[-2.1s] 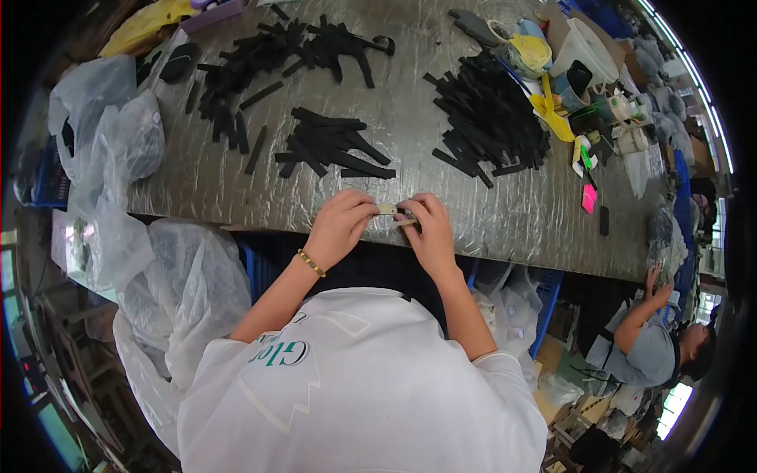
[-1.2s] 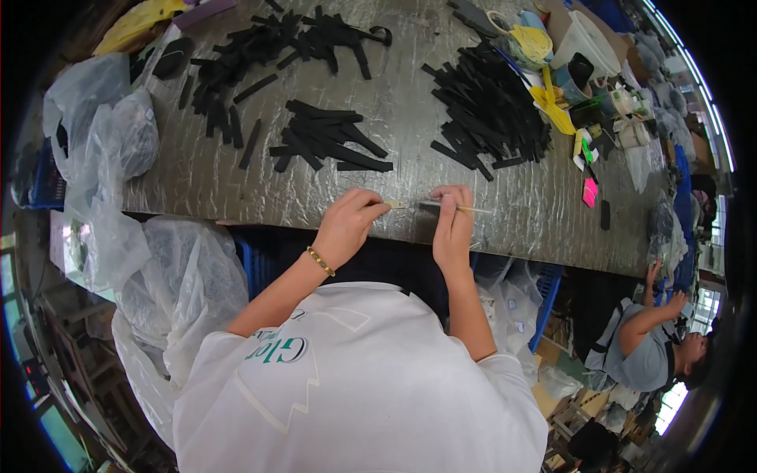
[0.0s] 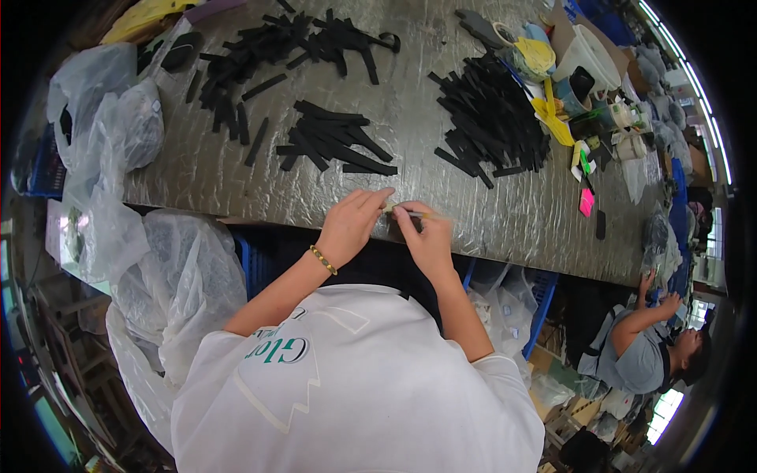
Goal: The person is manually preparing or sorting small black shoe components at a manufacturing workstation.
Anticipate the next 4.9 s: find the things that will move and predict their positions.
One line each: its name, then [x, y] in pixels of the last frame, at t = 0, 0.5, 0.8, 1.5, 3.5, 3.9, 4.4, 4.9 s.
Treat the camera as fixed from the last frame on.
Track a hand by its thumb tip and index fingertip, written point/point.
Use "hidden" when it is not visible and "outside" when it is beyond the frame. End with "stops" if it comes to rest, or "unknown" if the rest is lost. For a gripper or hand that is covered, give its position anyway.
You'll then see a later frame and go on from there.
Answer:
small pale yellow template strip: [388, 208] [384, 212] [390, 205] [335, 185] [395, 213] stops
thin marking pen: [423, 215] [403, 215] [404, 206] [429, 209] [415, 228] [439, 218] [434, 218] [425, 222]
black fabric strip: hidden hidden hidden [419, 183] [451, 169] stops
left hand: [378, 213]/[391, 194] [375, 221]/[381, 205] [377, 211]/[383, 200] [322, 200]/[321, 190] [375, 225]/[390, 216] [374, 227]/[395, 217] [375, 226]/[398, 216] [380, 219]/[400, 197]
right hand: [399, 210]/[398, 212] [392, 214]/[394, 209] [400, 211]/[402, 197] [427, 208]/[431, 193] [409, 222]/[416, 219] [432, 209]/[422, 216] [415, 214]/[415, 213] [403, 219]/[403, 215]

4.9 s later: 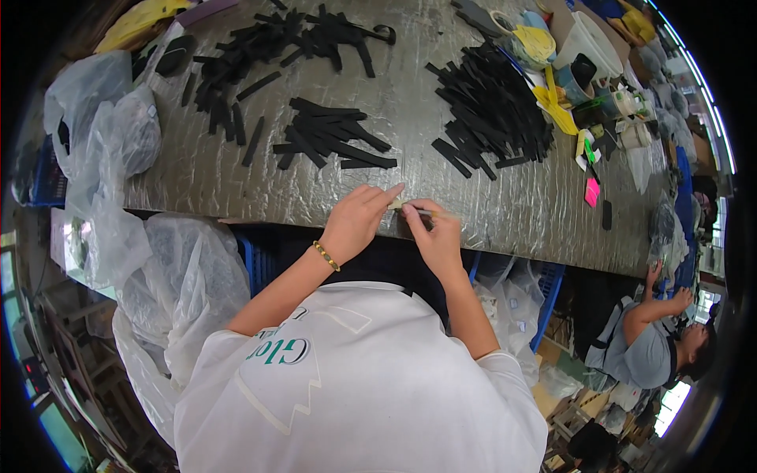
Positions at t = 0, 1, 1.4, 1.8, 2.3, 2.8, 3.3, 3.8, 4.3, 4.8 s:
small pale yellow template strip: [394, 205] [385, 191] [343, 165] [337, 164] [386, 204] [394, 207] stops
thin marking pen: [428, 213] [415, 201] [418, 188] [381, 165] [404, 234] [415, 224] [441, 209] [435, 211] [423, 211] [411, 212]
black fabric strip: [400, 206] [384, 202] [418, 176] [448, 162] stops
black fabric strip: hidden hidden hidden [364, 155] [396, 209] [404, 212] [410, 209] [407, 209] hidden hidden
left hand: [382, 212]/[402, 188] [365, 202]/[368, 189] [329, 181]/[327, 173] [325, 182]/[321, 172] [372, 215]/[376, 207] [376, 218]/[388, 209] [375, 220]/[395, 210] [375, 221]/[397, 210] [383, 213]/[399, 188] [382, 213]/[394, 192]
right hand: [406, 211]/[406, 207] [406, 209]/[408, 193] [414, 186]/[422, 172] [379, 168]/[381, 159] [408, 220]/[408, 210] [407, 217]/[413, 212] [435, 201]/[426, 207] [417, 207]/[417, 207] [400, 207]/[399, 207] [414, 212]/[414, 200]

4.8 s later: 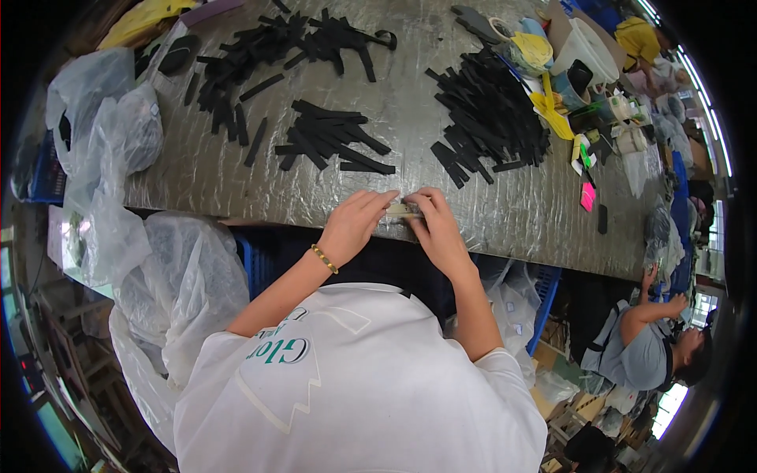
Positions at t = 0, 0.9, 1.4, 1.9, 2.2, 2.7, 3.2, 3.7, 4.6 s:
small pale yellow template strip: [394, 208] [350, 172] [366, 179] [390, 209] [396, 206] [397, 205] [397, 205] [398, 205] [391, 203]
thin marking pen: [410, 215] [405, 190] [396, 226] [413, 224] [413, 223] [451, 207] [450, 206] [438, 209] [410, 207]
black fabric strip: hidden [408, 179] [443, 169] stops
black fabric strip: [368, 162] [368, 162] [372, 196] [404, 208] [405, 212] [413, 207] [413, 208] [408, 208] hidden
left hand: [382, 215]/[394, 195] [335, 188]/[333, 182] [347, 192]/[347, 184] [371, 218]/[379, 210] [373, 217]/[387, 207] [374, 220]/[393, 209] [376, 219]/[395, 210] [376, 217]/[396, 208] [384, 209]/[394, 190]
right hand: [413, 215]/[413, 203] [401, 186]/[407, 176] [406, 210]/[400, 196] [405, 217]/[414, 210] [404, 219]/[413, 211] [454, 193]/[429, 197] [445, 196]/[427, 204] [417, 204]/[418, 207] [404, 205]/[403, 202]

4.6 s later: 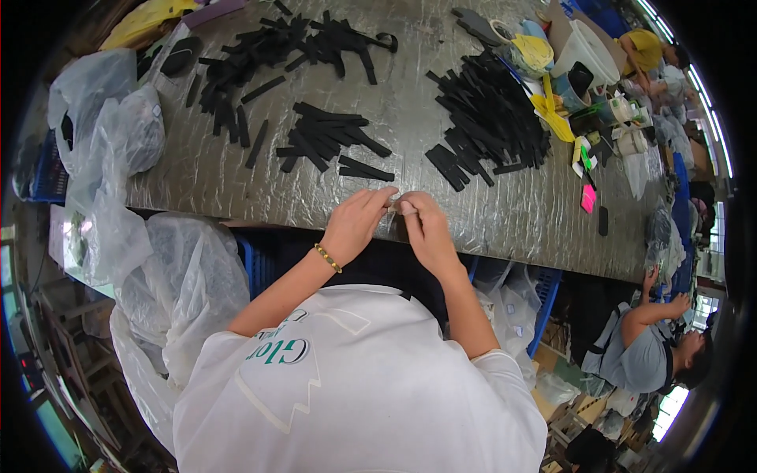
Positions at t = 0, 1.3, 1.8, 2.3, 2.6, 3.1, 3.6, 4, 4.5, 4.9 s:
small pale yellow template strip: [392, 206] [349, 170] [391, 209] [397, 210] [398, 210] [398, 211] [393, 209] [396, 208] [386, 205] [384, 208]
thin marking pen: [410, 209] [397, 186] [412, 234] [416, 228] [443, 212] [438, 214] [421, 214] [412, 211] [406, 205] [414, 223]
black fabric strip: [362, 174] [372, 176] [401, 214] [406, 217] [411, 213] [408, 213] [398, 212] [390, 212] [379, 211] [388, 211]
left hand: [385, 211]/[394, 192] [338, 186]/[337, 177] [373, 219]/[380, 212] [376, 224]/[392, 214] [375, 223]/[394, 214] [376, 223]/[396, 215] [385, 216]/[398, 195] [386, 215]/[396, 196] [366, 204]/[371, 194] [368, 206]/[367, 198]
right hand: [405, 208]/[403, 204] [392, 185]/[394, 175] [409, 222]/[412, 213] [411, 220]/[416, 216] [438, 205]/[430, 210] [417, 210]/[417, 211] [401, 210]/[400, 210] [408, 213]/[408, 206] [407, 211]/[407, 196] [406, 221]/[410, 206]

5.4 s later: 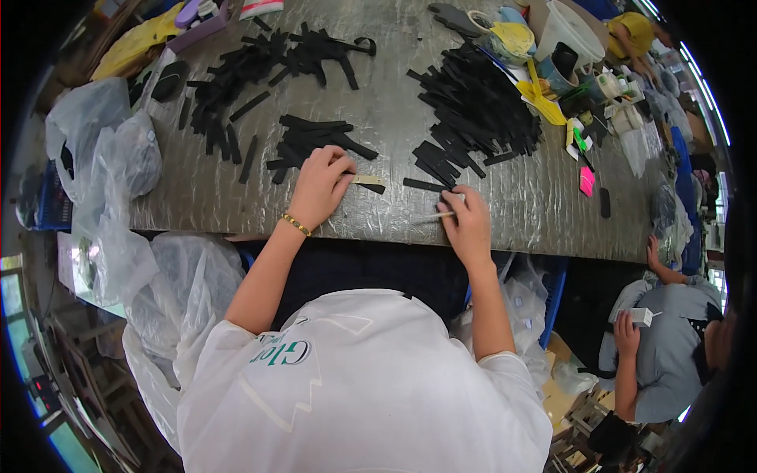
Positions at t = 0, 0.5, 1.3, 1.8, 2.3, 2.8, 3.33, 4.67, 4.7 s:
small pale yellow template strip: [364, 180] [377, 207] [385, 208] [385, 206] [385, 208] [379, 205] [376, 207] [330, 188] [331, 186]
thin marking pen: [445, 214] [396, 215] [405, 217] [427, 204] [424, 207] [407, 204] [387, 210] [412, 185] [415, 181]
black fabric strip: [426, 186] [444, 169] stops
black fabric strip: [365, 184] [388, 207] [394, 211] [395, 206] [393, 208] hidden hidden [415, 165] [419, 159]
left hand: [349, 177]/[350, 170] [360, 218]/[367, 210] [364, 224]/[379, 211] [366, 223]/[387, 211] [367, 225]/[387, 213] [372, 214]/[385, 185] [361, 215]/[375, 192] [319, 201]/[317, 196] [319, 200]/[317, 196]
right hand: [439, 209]/[444, 196] [395, 219]/[398, 197] [398, 217]/[403, 210] [409, 201]/[406, 205] [403, 206]/[403, 206] [385, 208]/[385, 206] [388, 209]/[389, 195] [418, 179]/[423, 172] [422, 175]/[428, 168]

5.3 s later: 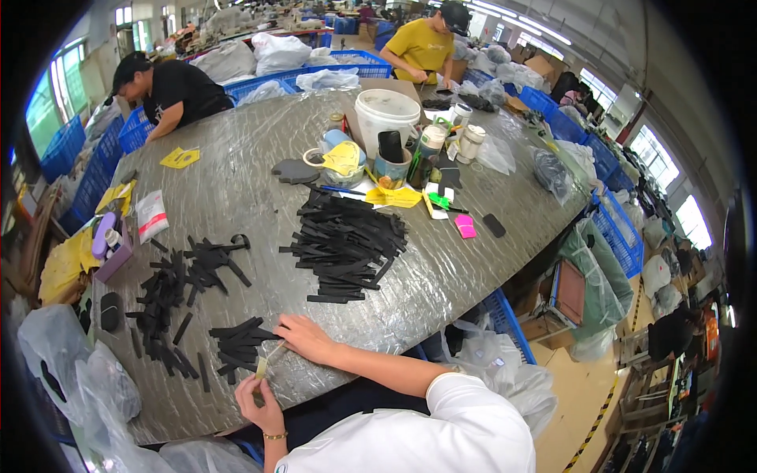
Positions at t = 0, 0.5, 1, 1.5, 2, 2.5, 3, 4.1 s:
small pale yellow template strip: [261, 369] [255, 367] [282, 363] [314, 365] [318, 369] [320, 361] [330, 356] [329, 357]
thin marking pen: [277, 350] [283, 353] [331, 380] [327, 369] [328, 372] [365, 345] [367, 346] [362, 334]
black fabric strip: [267, 335] [276, 350] [313, 369] [326, 361] [328, 357] [331, 353] stops
left hand: [262, 383]/[257, 382] [257, 381]/[252, 381] [281, 377]/[277, 373] [309, 378]/[305, 374] [311, 380]/[309, 377] [315, 379]/[317, 368] [323, 373]/[326, 362] [325, 374]/[331, 359]
right hand: [282, 347]/[277, 334] [294, 345]/[288, 340] [331, 369]/[325, 363] [328, 371]/[322, 356] [328, 370]/[323, 356] [362, 327]/[351, 343] [363, 327]/[353, 344] [345, 340]/[346, 344]

